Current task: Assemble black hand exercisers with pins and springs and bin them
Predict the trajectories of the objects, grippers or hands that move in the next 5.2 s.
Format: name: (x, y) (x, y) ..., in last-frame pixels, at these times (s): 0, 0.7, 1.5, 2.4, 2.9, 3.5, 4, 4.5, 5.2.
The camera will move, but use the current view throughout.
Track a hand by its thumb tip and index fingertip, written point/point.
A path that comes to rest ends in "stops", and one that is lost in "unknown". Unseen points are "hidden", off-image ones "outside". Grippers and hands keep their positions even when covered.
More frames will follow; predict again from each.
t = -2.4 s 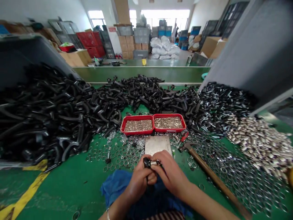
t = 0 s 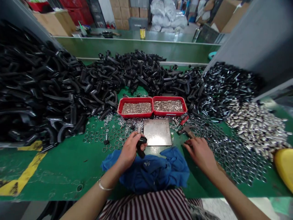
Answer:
black exerciser handle with adjustment slot: (141, 147) (153, 141) hidden (157, 132) (158, 135) (152, 139) (146, 146) (148, 144) (150, 143)
steel coil spring: hidden (147, 134) hidden (151, 119) (155, 118) (153, 131) (140, 140) (142, 139) (144, 142)
adjusting screw with black knob: hidden hidden hidden (165, 127) (170, 128) (162, 141) (154, 149) (156, 146) (155, 143)
left hand: (142, 135)/(144, 138) (152, 134)/(153, 136) unknown
right hand: (185, 144)/(186, 146) (158, 139)/(155, 140) (199, 126)/(196, 125) (169, 130)/(166, 129) (170, 132)/(167, 127) (167, 139)/(165, 142) (158, 143)/(153, 160) (154, 150)/(153, 153) (157, 140)/(153, 150)

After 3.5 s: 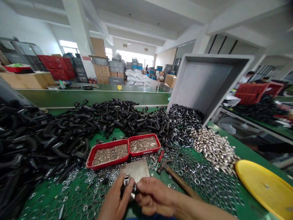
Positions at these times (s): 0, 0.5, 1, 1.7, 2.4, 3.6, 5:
black exerciser handle with adjustment slot: (127, 190) (120, 204) (123, 201) (125, 198) (127, 203) (128, 186) (132, 184)
steel coil spring: (126, 179) (111, 198) (114, 195) (117, 200) (118, 199) (140, 176) (139, 176)
adjusting screw with black knob: (136, 189) (129, 205) (131, 200) (129, 196) hidden hidden hidden
wooden-handled hammer: (178, 180) (178, 180) (178, 180) (178, 180) (178, 180) (171, 173) (151, 168)
left hand: (134, 181)/(131, 179) (122, 198)/(123, 199) (122, 196)/(125, 198) (123, 190)/(125, 190) (123, 193)/(125, 195) (137, 143)/(139, 144) (138, 193)/(132, 167)
right hand: (139, 185)/(140, 189) (131, 195)/outside (127, 208)/(129, 213) (130, 191)/(129, 207) (126, 200)/(130, 212) (175, 180)/(173, 171) (156, 181)/(149, 167)

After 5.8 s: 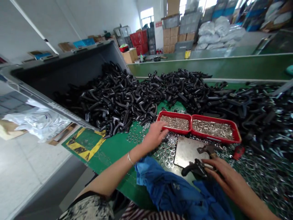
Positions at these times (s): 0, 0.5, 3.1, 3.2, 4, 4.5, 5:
black exerciser handle with adjustment slot: (193, 169) (184, 165) hidden (195, 171) (197, 171) (198, 177) (195, 181)
black hooked exerciser handle: hidden hidden (175, 137) (173, 146) (183, 150) (189, 151) (189, 158)
steel coil spring: (208, 166) (193, 161) hidden hidden (192, 154) (198, 156) (206, 159)
left hand: (167, 133)/(169, 125) (157, 116)/(162, 110) (183, 134)/(183, 136) (185, 139)/(185, 141) unknown
right hand: (207, 171)/(202, 163) (194, 165)/(188, 157) unknown

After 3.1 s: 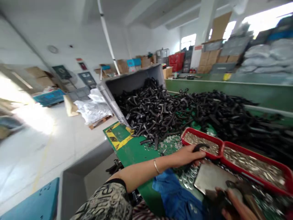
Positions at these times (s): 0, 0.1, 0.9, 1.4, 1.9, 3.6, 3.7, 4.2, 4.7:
black exerciser handle with adjustment slot: hidden (214, 195) (215, 198) (216, 205) (212, 206) (202, 171) stops
black hooked exerciser handle: (196, 153) (192, 162) (203, 169) (209, 173) (208, 180) stops
steel coil spring: hidden hidden (213, 177) (220, 181) (229, 186) (220, 179) stops
left hand: (206, 152)/(205, 154) (208, 157)/(207, 160) unknown

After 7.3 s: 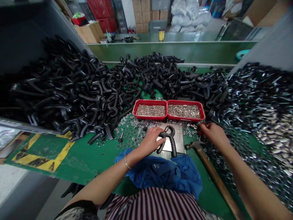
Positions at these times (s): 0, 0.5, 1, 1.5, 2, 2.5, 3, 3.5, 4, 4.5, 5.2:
red-handled screwdriver: hidden (185, 123) (184, 124) (188, 115) (183, 123) (176, 128) (182, 124) (173, 133) (194, 122) hidden hidden
left hand: (166, 139)/(166, 132) (169, 143)/(168, 133) (169, 143)/(168, 133) (169, 144)/(167, 133) (169, 144)/(167, 133) (169, 144)/(167, 133) (169, 143)/(166, 133) (168, 144)/(167, 134) (167, 142)/(167, 132) (146, 111)/(146, 111) (165, 131)/(164, 131)

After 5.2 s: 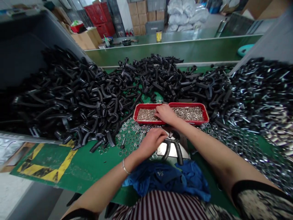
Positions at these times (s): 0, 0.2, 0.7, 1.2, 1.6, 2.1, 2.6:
wooden-handled hammer: (219, 181) (219, 181) (219, 179) (218, 177) (218, 175) (210, 160) (199, 148)
left hand: (166, 136)/(166, 137) (172, 140)/(170, 141) (171, 143)/(171, 141) (161, 135)/(163, 133) (146, 115)/(146, 116) (145, 113)/(146, 113) (154, 128)/(154, 130)
right hand: (154, 113)/(156, 113) (159, 115)/(160, 116) (174, 142)/(174, 142) (173, 143)/(172, 143) (203, 162)/(206, 160) (209, 162)/(206, 156) (193, 152)/(189, 149)

